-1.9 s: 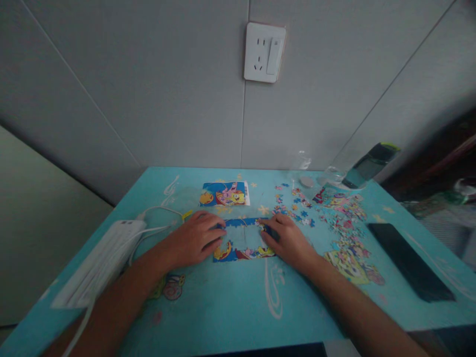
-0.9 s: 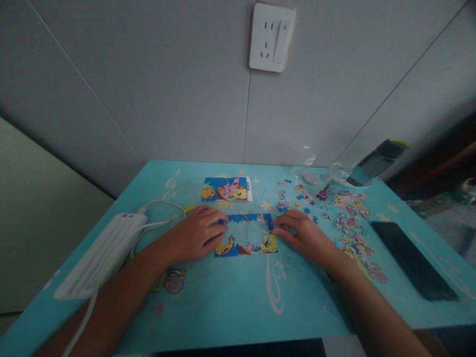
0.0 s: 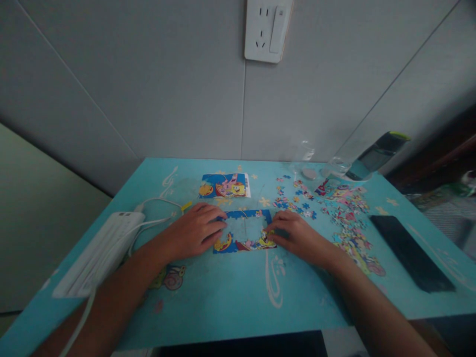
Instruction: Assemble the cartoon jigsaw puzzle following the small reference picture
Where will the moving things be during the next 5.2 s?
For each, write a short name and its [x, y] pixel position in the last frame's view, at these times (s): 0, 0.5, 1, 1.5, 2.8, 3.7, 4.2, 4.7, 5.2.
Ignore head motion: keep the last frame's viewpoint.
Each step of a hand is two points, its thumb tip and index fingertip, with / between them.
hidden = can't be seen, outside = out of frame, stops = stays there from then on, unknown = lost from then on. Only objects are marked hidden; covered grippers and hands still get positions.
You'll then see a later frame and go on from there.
yellow jigsaw piece: hidden hidden hidden hidden hidden hidden [292, 213] [284, 222] [261, 235]
left hand: [221, 232]/[228, 229] [220, 232]/[228, 229] [221, 232]/[228, 229] [221, 232]/[228, 229] [221, 233]/[228, 229] [218, 226]/[225, 219] [216, 223]/[221, 216] [217, 223]/[222, 216] [238, 241]/[246, 235]
right hand: [270, 236]/[264, 234] [267, 239]/[261, 230] [269, 238]/[263, 232] [270, 231]/[267, 233] [275, 226]/[269, 226] [259, 257]/[257, 254] [291, 215]/[289, 212] [285, 223]/[287, 223] [266, 235]/[261, 237]

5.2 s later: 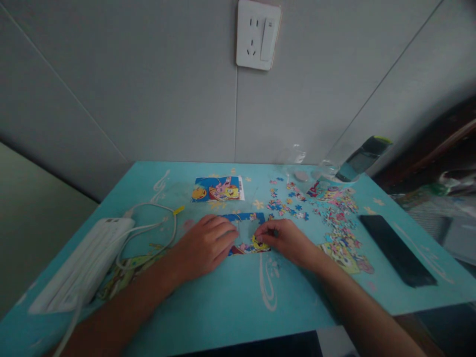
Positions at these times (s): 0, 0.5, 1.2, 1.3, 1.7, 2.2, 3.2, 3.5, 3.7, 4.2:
left hand: [231, 244]/[240, 238] [243, 260]/[254, 249] [248, 257]/[259, 250] [249, 257]/[258, 251] [247, 257]/[258, 251] [248, 260]/[259, 251] [246, 259]/[261, 252] [244, 256]/[261, 251] stops
right hand: [260, 238]/[255, 240] [259, 233]/[255, 237] [257, 239]/[254, 239] [259, 237]/[256, 238] [260, 236]/[257, 239] [259, 237]/[255, 240] [259, 236]/[256, 238] [259, 236]/[256, 238] [265, 229]/[260, 231] [281, 215]/[281, 213]

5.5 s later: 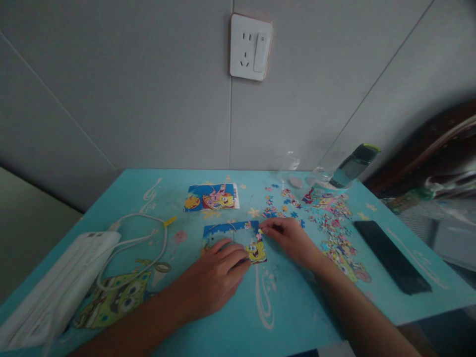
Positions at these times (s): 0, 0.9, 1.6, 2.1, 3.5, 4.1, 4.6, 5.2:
pink multicolored jigsaw piece: [260, 231] [260, 228] [251, 236] [244, 247] [265, 218] [276, 231] stops
right hand: [263, 229]/[259, 230] [267, 230]/[257, 226] [256, 239]/[251, 237] [248, 246]/[245, 246] [271, 222]/[268, 222] [283, 225]/[279, 228] [296, 206]/[295, 204] [292, 204]/[291, 202]

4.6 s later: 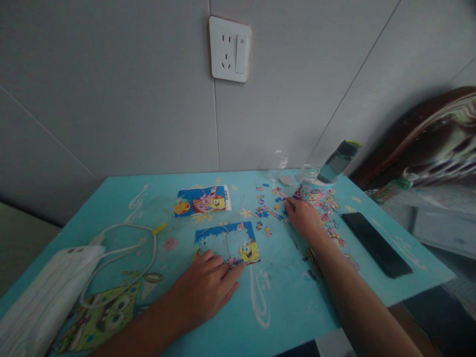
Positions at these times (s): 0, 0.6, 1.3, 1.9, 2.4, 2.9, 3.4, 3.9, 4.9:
pink and blue jigsaw piece: hidden [281, 201] [280, 203] [279, 204] [277, 207] [255, 223] [240, 231] [241, 233] [241, 241]
left hand: [236, 280]/[245, 266] [237, 283]/[244, 267] [236, 283]/[245, 266] [232, 279]/[245, 265] [232, 278]/[244, 267] [230, 266]/[237, 257] [232, 258]/[233, 244] [240, 242]/[244, 230] [237, 251]/[240, 242]
right hand: [287, 203]/[285, 202] [283, 202]/[282, 200] [283, 204]/[280, 203] [281, 205]/[279, 202] [279, 205]/[279, 204] [260, 217]/[254, 216] [244, 230]/[240, 231] [245, 234]/[239, 234] [244, 244]/[240, 243]

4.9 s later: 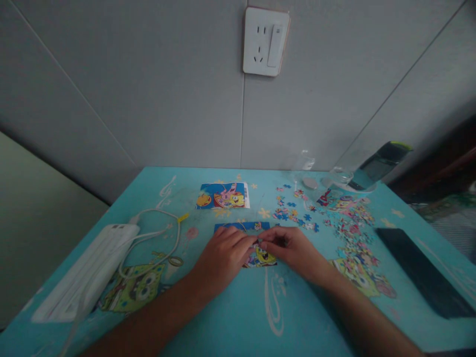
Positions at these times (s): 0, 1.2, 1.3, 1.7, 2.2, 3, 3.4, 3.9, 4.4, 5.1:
pink and blue jigsaw piece: [258, 241] [239, 231] [241, 232] [247, 236] [254, 242] [254, 243] [251, 249] [252, 247] [255, 242] [258, 245]
left hand: [254, 250]/[257, 242] [239, 235]/[240, 231] [239, 236]/[241, 232] [245, 239]/[249, 239] [252, 246]/[252, 240] [249, 239]/[252, 241] [249, 241]/[249, 242] [250, 241]/[251, 245] [252, 245]/[257, 238] [253, 249]/[253, 251]
right hand: [261, 244]/[257, 243] [267, 235]/[261, 235] [268, 234]/[262, 234] [264, 238]/[259, 238] [257, 246]/[254, 249] [257, 246]/[253, 246] [255, 256]/[253, 260] [256, 254]/[253, 258] [258, 246]/[258, 254] [260, 241]/[259, 249]

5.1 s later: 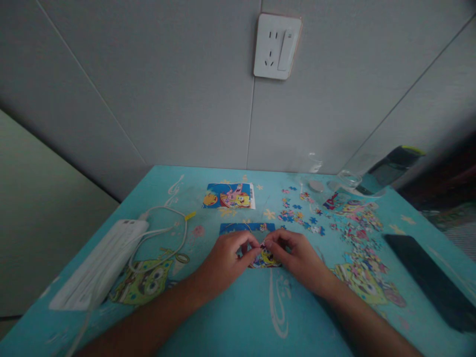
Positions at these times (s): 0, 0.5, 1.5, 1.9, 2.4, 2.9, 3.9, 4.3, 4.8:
pink and blue jigsaw piece: [263, 246] [271, 232] [263, 235] stops
pink patterned jigsaw piece: hidden hidden hidden hidden hidden hidden [286, 208] [283, 210] [283, 220]
left hand: [259, 250]/[258, 252] [252, 244]/[255, 243] [261, 250]/[266, 240] [259, 250]/[266, 239] [259, 250]/[265, 239] [256, 250]/[265, 237] [253, 242]/[264, 235] [253, 241]/[263, 236] [258, 245]/[266, 236]
right hand: [266, 242]/[265, 250] [271, 234]/[268, 233] [269, 237]/[264, 237] [270, 237]/[264, 237] [268, 238]/[264, 237] [278, 230]/[274, 229] [289, 208]/[289, 207] [286, 210]/[286, 210] [288, 222]/[280, 215]

